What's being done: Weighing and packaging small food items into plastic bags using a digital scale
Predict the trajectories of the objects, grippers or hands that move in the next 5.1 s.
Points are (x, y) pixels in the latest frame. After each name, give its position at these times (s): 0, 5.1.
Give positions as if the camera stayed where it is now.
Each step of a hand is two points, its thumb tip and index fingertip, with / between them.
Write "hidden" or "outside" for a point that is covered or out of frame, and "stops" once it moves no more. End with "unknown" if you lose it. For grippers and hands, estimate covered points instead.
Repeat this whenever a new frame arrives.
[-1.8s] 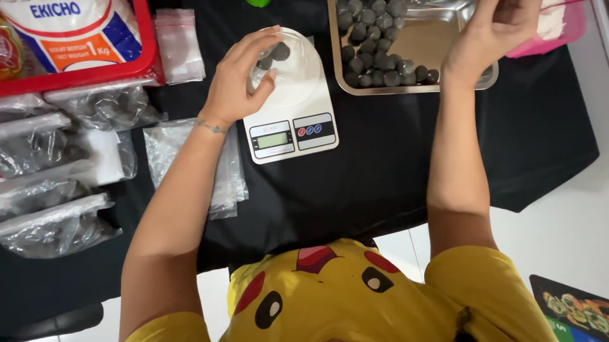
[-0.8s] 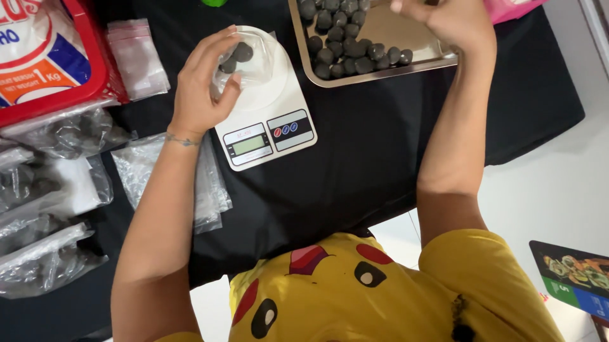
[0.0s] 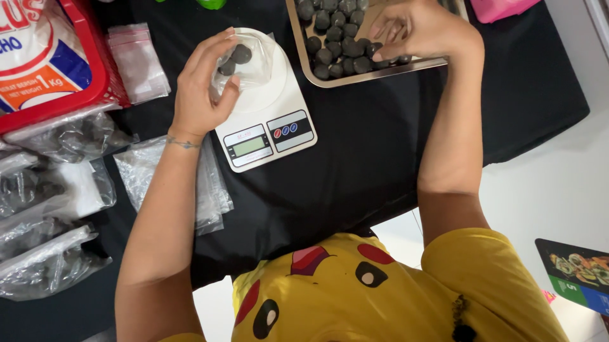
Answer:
right hand: (377, 59)/(373, 38) outside

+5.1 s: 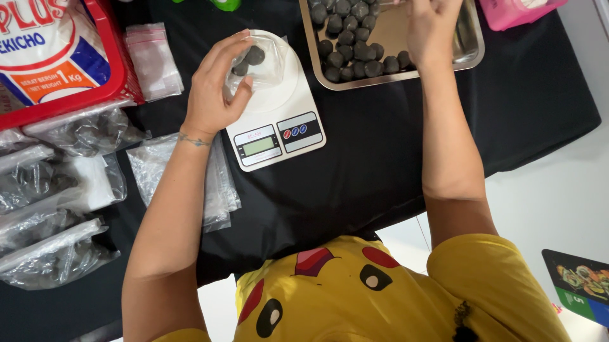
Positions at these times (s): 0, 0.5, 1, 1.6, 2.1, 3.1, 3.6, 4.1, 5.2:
dark gray food ball: hidden hidden hidden (313, 14) (316, 30) (309, 39) (288, 45) (271, 53) (254, 69)

